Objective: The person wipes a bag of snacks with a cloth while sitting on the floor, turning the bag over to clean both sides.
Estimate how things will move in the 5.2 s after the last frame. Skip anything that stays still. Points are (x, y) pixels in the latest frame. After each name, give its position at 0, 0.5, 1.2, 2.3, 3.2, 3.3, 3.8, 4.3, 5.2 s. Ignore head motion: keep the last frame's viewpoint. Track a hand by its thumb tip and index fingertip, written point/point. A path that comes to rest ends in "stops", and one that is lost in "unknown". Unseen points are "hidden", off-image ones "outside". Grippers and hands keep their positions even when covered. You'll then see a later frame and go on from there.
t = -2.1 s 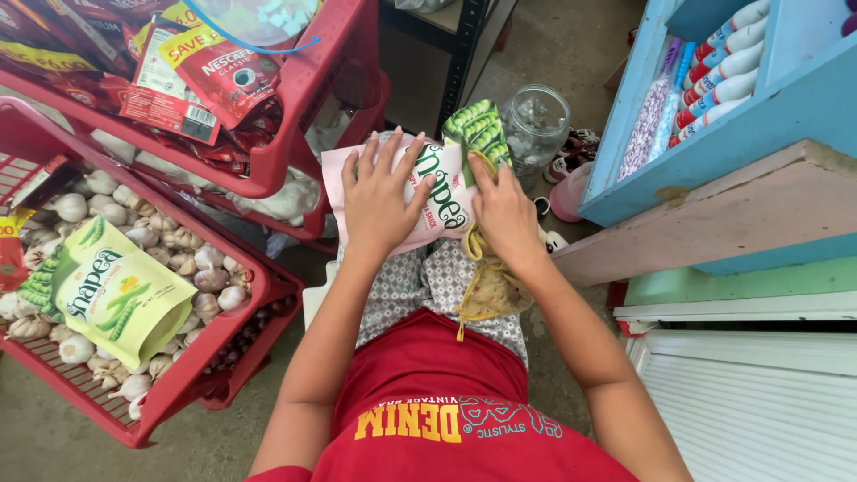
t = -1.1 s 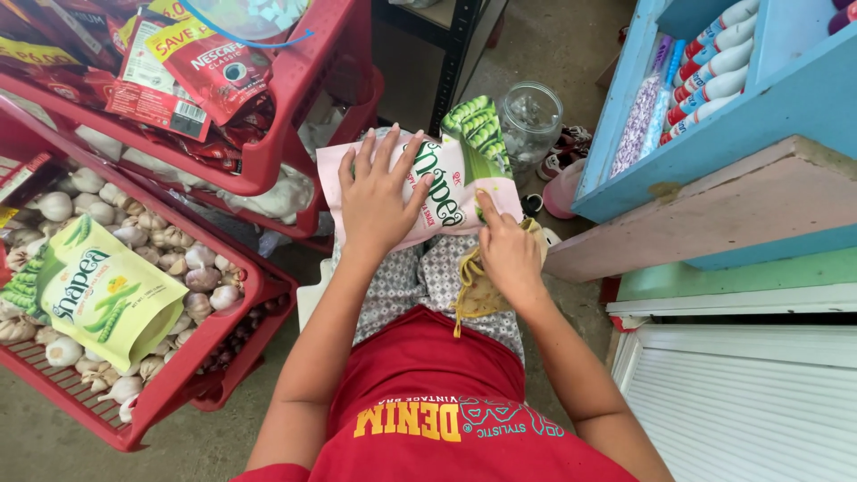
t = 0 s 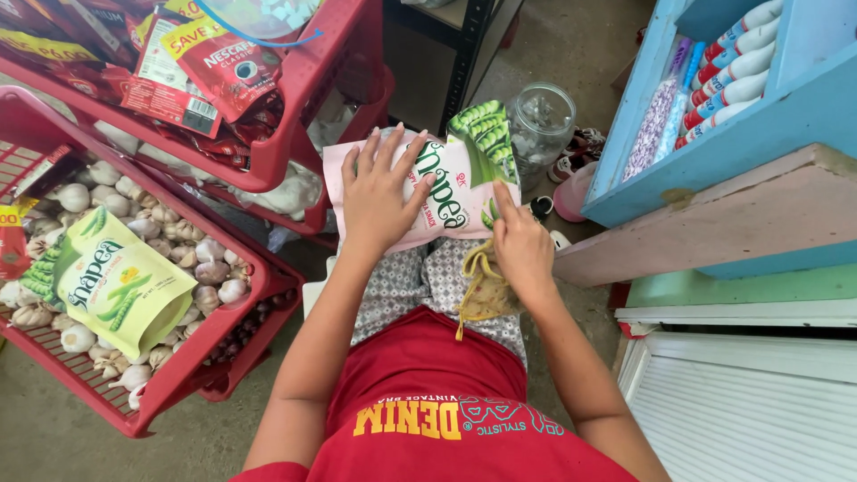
beige cloth with yellow trim: (487, 284) (494, 274) (497, 276) (496, 276) (503, 272) (501, 272) (498, 274) (495, 286) (495, 284)
right hand: (503, 219)/(494, 182) (503, 196)/(490, 158) (504, 186)/(489, 155) (515, 223)/(499, 193) (520, 201)/(500, 177) (520, 207)/(499, 181) (512, 213)/(496, 181) (512, 237)/(497, 207) (513, 232)/(499, 202)

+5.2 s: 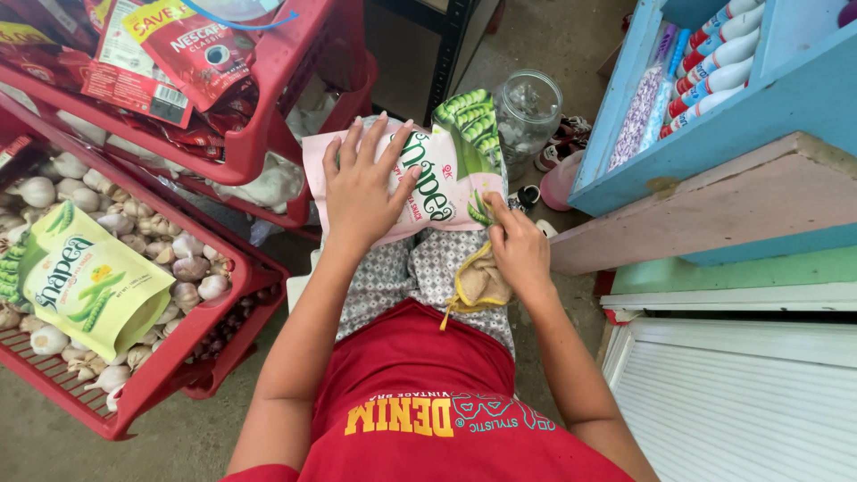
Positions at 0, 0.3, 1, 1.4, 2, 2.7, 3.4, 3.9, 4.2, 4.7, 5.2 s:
beige cloth with yellow trim: (481, 278) (483, 279) (485, 268) (479, 284) (486, 289) (483, 274) (467, 221) (458, 246) (491, 240) (460, 247) (475, 243)
left hand: (419, 169)/(411, 125) (421, 166)/(411, 123) (418, 163)/(408, 119) (419, 164)/(411, 120) (418, 165)/(410, 122) (418, 170)/(410, 126) (336, 174)/(310, 168) (338, 169)/(345, 173) (343, 169)/(347, 180) (346, 169)/(328, 176) (361, 159)/(341, 177)
right hand: (499, 226)/(485, 195) (501, 229)/(489, 201) (502, 207)/(491, 177) (506, 245)/(496, 216) (506, 241)/(496, 212) (477, 196)/(484, 186) (500, 155)/(524, 158) (367, 219)/(360, 210) (450, 159)/(450, 148) (367, 199)/(375, 186) (440, 154)/(440, 149)

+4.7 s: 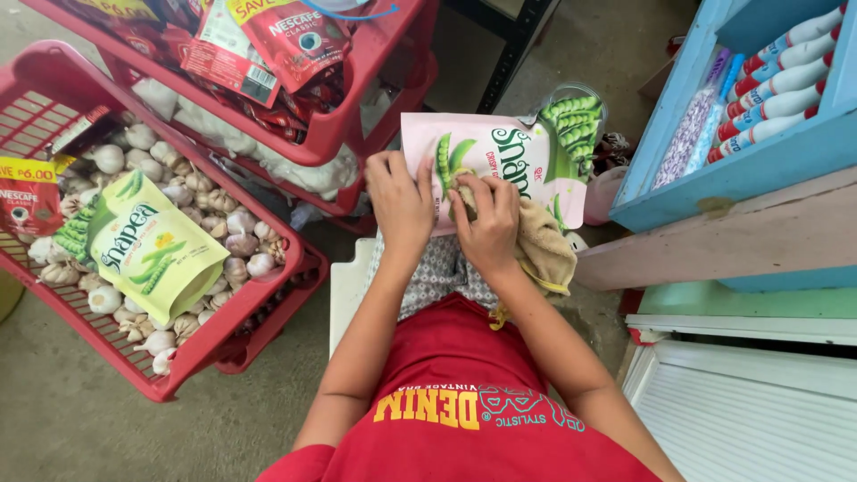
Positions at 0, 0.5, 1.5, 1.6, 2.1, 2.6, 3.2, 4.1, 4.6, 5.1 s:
left hand: (431, 159)/(409, 164) (447, 150)/(419, 166) (445, 152)/(419, 171) (445, 150)/(419, 170) (438, 149)/(414, 168) stops
right hand: (449, 189)/(460, 178) (516, 153)/(518, 148) (453, 197)/(455, 191) (478, 181)/(483, 175) (458, 190)/(461, 188) (472, 199)/(476, 195) (472, 193)/(477, 188) (474, 187)/(478, 186) (476, 166)/(480, 163) (474, 149)/(480, 145)

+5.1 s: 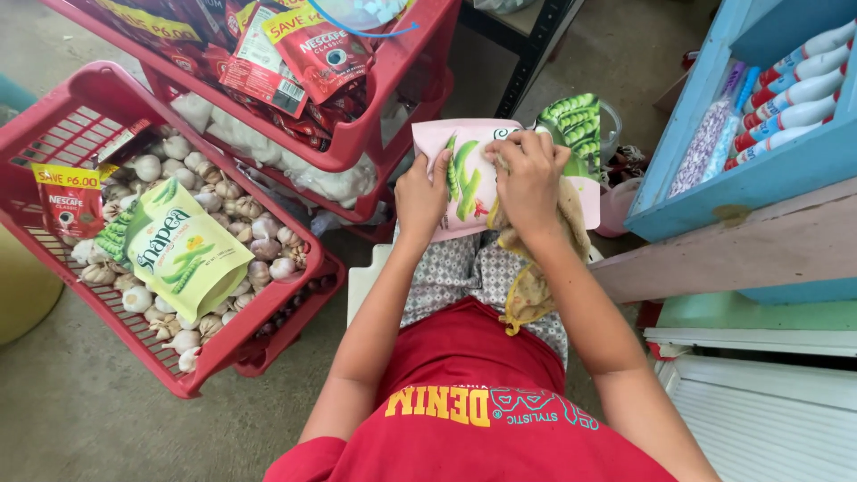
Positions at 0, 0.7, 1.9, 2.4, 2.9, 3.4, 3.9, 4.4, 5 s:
beige cloth with yellow trim: (542, 246) (537, 244) (529, 239) (537, 251) (528, 247) (511, 245) (509, 242) (517, 244) (516, 247)
left hand: (446, 154)/(435, 170) (443, 152)/(433, 169) (446, 152)/(439, 173) (437, 157)/(432, 176) (449, 192)/(436, 193) (443, 195)/(434, 170) (437, 194)/(425, 166) stops
right hand: (485, 155)/(491, 152) (477, 140)/(482, 140) (472, 151)/(478, 151) (454, 197)/(456, 195) (444, 183)/(448, 180) (433, 167)/(434, 161) (429, 163)/(425, 163) (431, 170)/(423, 167) (433, 173)/(431, 176)

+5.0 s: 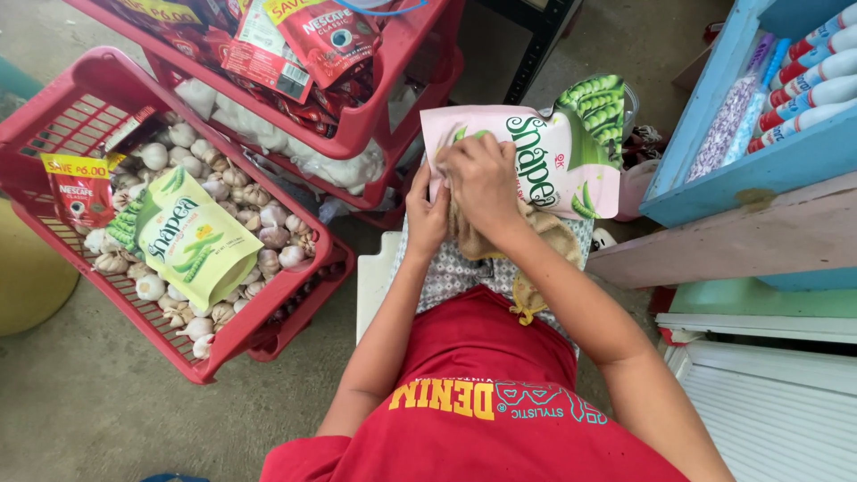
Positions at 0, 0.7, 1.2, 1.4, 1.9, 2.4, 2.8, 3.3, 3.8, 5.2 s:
pink Snapea snack bag: (522, 159) (521, 158) (525, 160) (524, 164) (525, 153) (526, 152) (524, 156) (519, 163) (529, 152) (490, 174)
beige cloth with yellow trim: (530, 238) (520, 235) (504, 231) (496, 213) (495, 222) (494, 221) (493, 221) (508, 206) (498, 216) (523, 195)
left hand: (450, 183)/(436, 155) (447, 183)/(436, 155) (455, 159)/(442, 135) (463, 148)/(446, 129) (453, 162)/(450, 140) (455, 159)/(451, 141) (450, 162)/(451, 144) (458, 158)/(450, 140) (453, 157)/(450, 143) (494, 127)/(499, 126)
right hand: (443, 161)/(442, 163) (447, 144)/(446, 143) (463, 147)/(466, 133) (501, 134)/(497, 117) (448, 146)/(438, 128) (456, 138)/(445, 110) (445, 147)/(423, 128) (531, 150)/(531, 120) (486, 157)/(489, 123) (566, 141)/(567, 104)

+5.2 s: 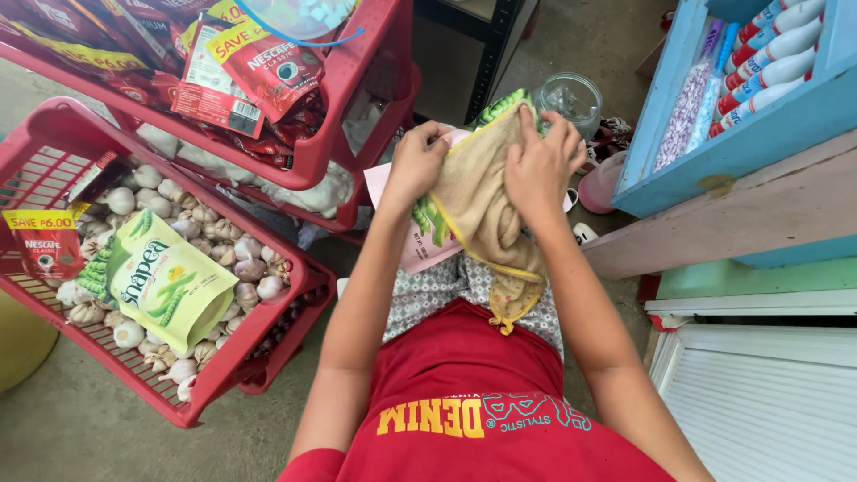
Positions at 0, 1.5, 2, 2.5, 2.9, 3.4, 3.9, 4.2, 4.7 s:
pink Snapea snack bag: (453, 187) (502, 144) (504, 135) (497, 130) (498, 132) (497, 129) (498, 126) (501, 131) (512, 144)
beige cloth with yellow trim: (487, 204) (530, 208) (538, 204) (537, 191) (536, 188) (538, 198) (540, 183) (538, 233) (603, 146)
left hand: (450, 142)/(455, 141) (496, 111)/(502, 81) (502, 116)/(493, 79) (505, 121)/(487, 83) (502, 115)/(490, 78) (503, 121)/(491, 81) (512, 126)/(498, 83) (524, 144)/(507, 90) (530, 157)/(533, 116)
right hand: (522, 148)/(518, 113) (505, 157)/(539, 113) (516, 183)/(539, 138) (512, 96)/(525, 58) (509, 126)/(528, 81) (505, 145)/(525, 99) (507, 96)/(521, 51) (554, 177)/(565, 146) (725, 102)/(732, 49)

